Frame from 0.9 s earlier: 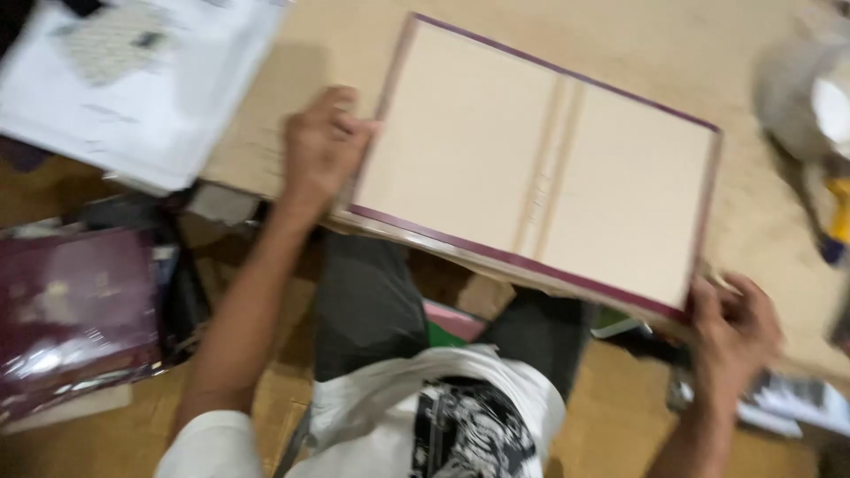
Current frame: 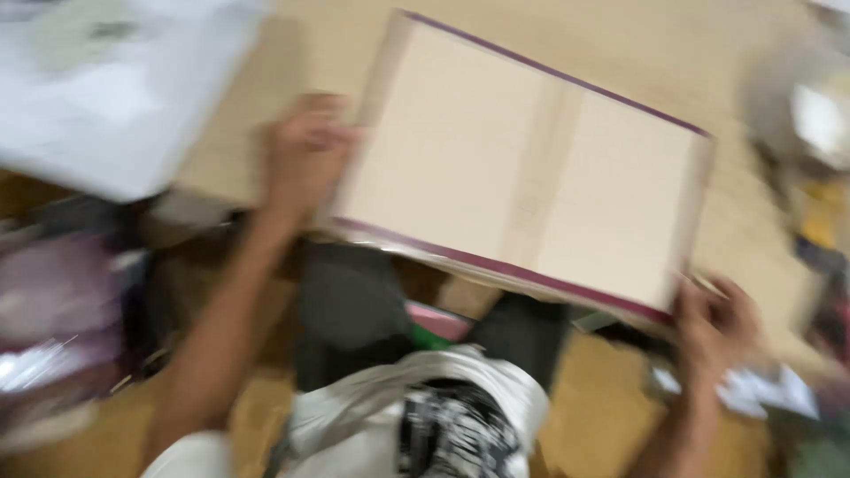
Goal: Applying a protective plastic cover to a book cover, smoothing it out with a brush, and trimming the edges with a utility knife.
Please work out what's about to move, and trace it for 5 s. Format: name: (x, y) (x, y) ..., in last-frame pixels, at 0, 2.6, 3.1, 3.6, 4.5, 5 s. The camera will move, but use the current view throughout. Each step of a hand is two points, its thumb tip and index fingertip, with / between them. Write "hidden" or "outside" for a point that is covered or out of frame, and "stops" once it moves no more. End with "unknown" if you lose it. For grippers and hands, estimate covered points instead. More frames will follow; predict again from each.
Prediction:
yellow and blue handled brush: (819, 210) (819, 210) outside (736, 409) (706, 382) (672, 407)
right hand: (686, 282)/(714, 279) outside outside (708, 394)/(719, 389) (678, 390)/(689, 387) (659, 407)/(646, 405)

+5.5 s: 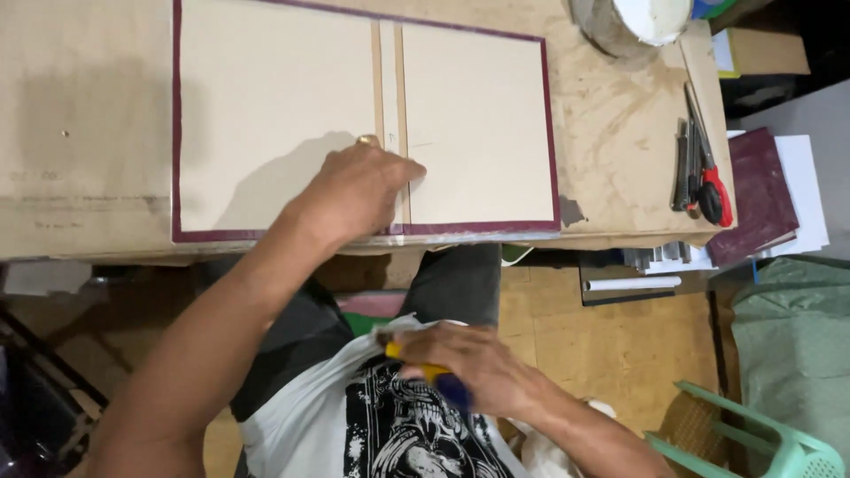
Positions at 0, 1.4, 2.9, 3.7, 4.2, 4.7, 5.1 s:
yellow and blue handled brush: (418, 364) (377, 334) (181, 333) (92, 385) (172, 315) (377, 279) (405, 315)
left hand: (357, 192)/(383, 205) (354, 220)/(364, 145) (288, 214)/(285, 119) (291, 217)/(285, 124) (287, 216)/(285, 119) (285, 213)/(287, 111) (281, 211)/(285, 101)
right hand: (440, 357)/(424, 357) (393, 344)/(383, 338) (241, 335)/(210, 341) (181, 361)/(132, 365) (230, 309)/(214, 300) (404, 298)/(393, 293) (424, 318)/(412, 313)

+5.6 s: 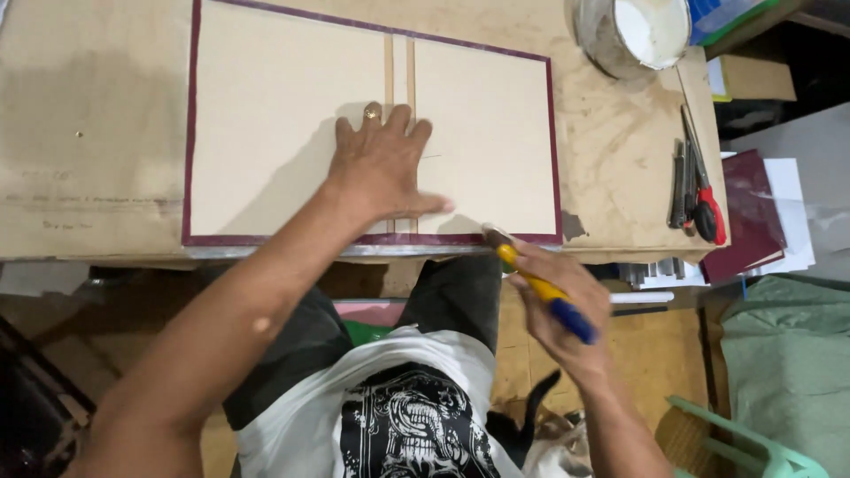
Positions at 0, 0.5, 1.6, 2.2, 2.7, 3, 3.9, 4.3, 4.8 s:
yellow and blue handled brush: (535, 280) (481, 333) (687, 184) (664, 98) stops
left hand: (445, 207)/(422, 129) (474, 210)/(431, 120) (408, 269)/(418, 230) (394, 247)/(397, 241) (377, 227)/(381, 217) (436, 234)/(436, 198) (495, 211)/(480, 152) (498, 203)/(478, 139) (507, 202)/(490, 131)
right hand: (508, 293)/(506, 282) (494, 355)/(474, 342) (703, 179)/(678, 174) (653, 112)/(638, 117) (535, 225)/(532, 218) (536, 216)/(535, 218) (536, 212)/(541, 209) (514, 216)/(514, 160) (544, 197)/(517, 161)

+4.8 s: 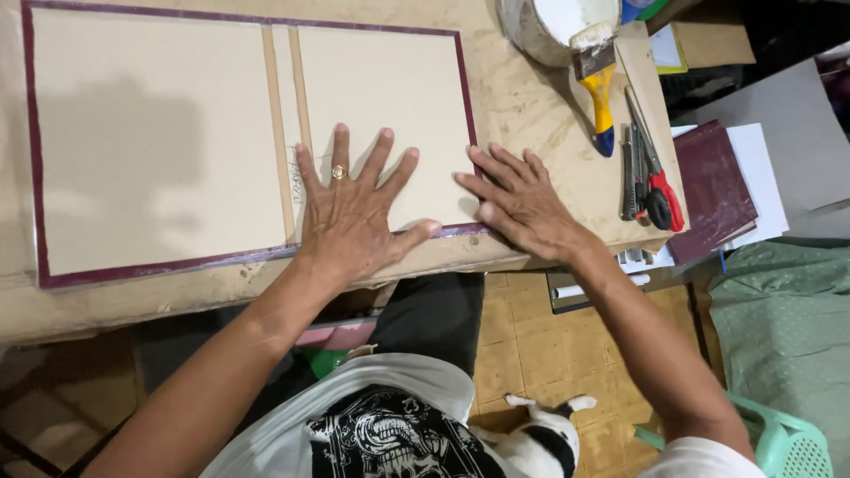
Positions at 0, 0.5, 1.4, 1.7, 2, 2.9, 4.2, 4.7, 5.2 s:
left hand: (439, 225)/(415, 149) (445, 232)/(417, 148) (356, 245)/(335, 170) (347, 234)/(337, 173) (316, 225)/(308, 155) (252, 273)/(227, 175) (175, 241)/(184, 181) (100, 277)/(85, 189) (78, 288)/(63, 198)
right hand: (476, 216)/(452, 176) (446, 245)/(442, 174) (372, 267)/(360, 179) (379, 226)/(362, 190) (392, 190)/(384, 157) (304, 246)/(314, 171) (221, 253)/(236, 184) (169, 265)/(171, 199) (152, 250)/(145, 202)

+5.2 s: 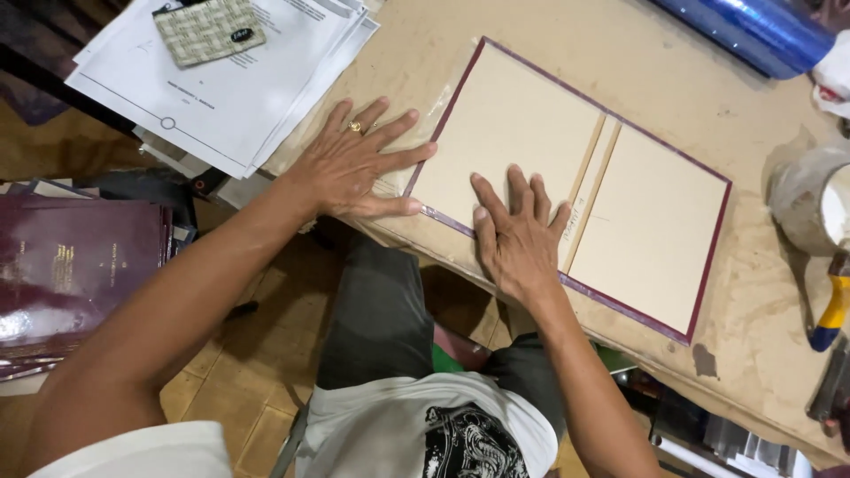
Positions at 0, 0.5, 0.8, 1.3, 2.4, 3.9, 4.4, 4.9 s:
left hand: (420, 210)/(432, 150) (417, 195)/(433, 154) (417, 200)/(435, 151) (436, 215)/(445, 141) (543, 271)/(552, 199) (577, 278)/(613, 237) (592, 268)/(603, 231) (600, 267)/(604, 234)
right hand: (474, 213)/(472, 179) (464, 205)/(466, 173) (422, 207)/(455, 160) (452, 223)/(480, 167) (575, 282)/(602, 238) (542, 284)/(561, 220) (655, 267)/(662, 234) (591, 303)/(618, 246)

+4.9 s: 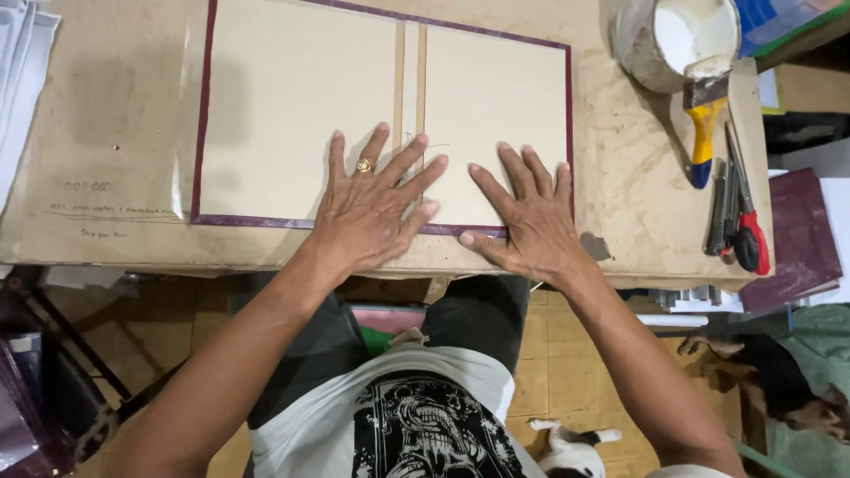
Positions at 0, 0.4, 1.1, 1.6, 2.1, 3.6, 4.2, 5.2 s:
maroon-edged book cover: (410, 121) (410, 121) (410, 121) (410, 137) (378, 161) (415, 97) (415, 97) (407, 104)
left hand: (440, 209)/(443, 166) (439, 222)/(442, 168) (392, 177)/(414, 154) outside (198, 246)/(204, 246) (271, 200)/(254, 201) (264, 187)/(247, 201) (452, 359)/(478, 317)
right hand: (461, 243)/(469, 171) (465, 236)/(467, 173) (538, 192)/(522, 167) (349, 318)/(330, 306) (460, 297)/(447, 320) outside (479, 35)/(468, 24) (540, 220)/(538, 194)

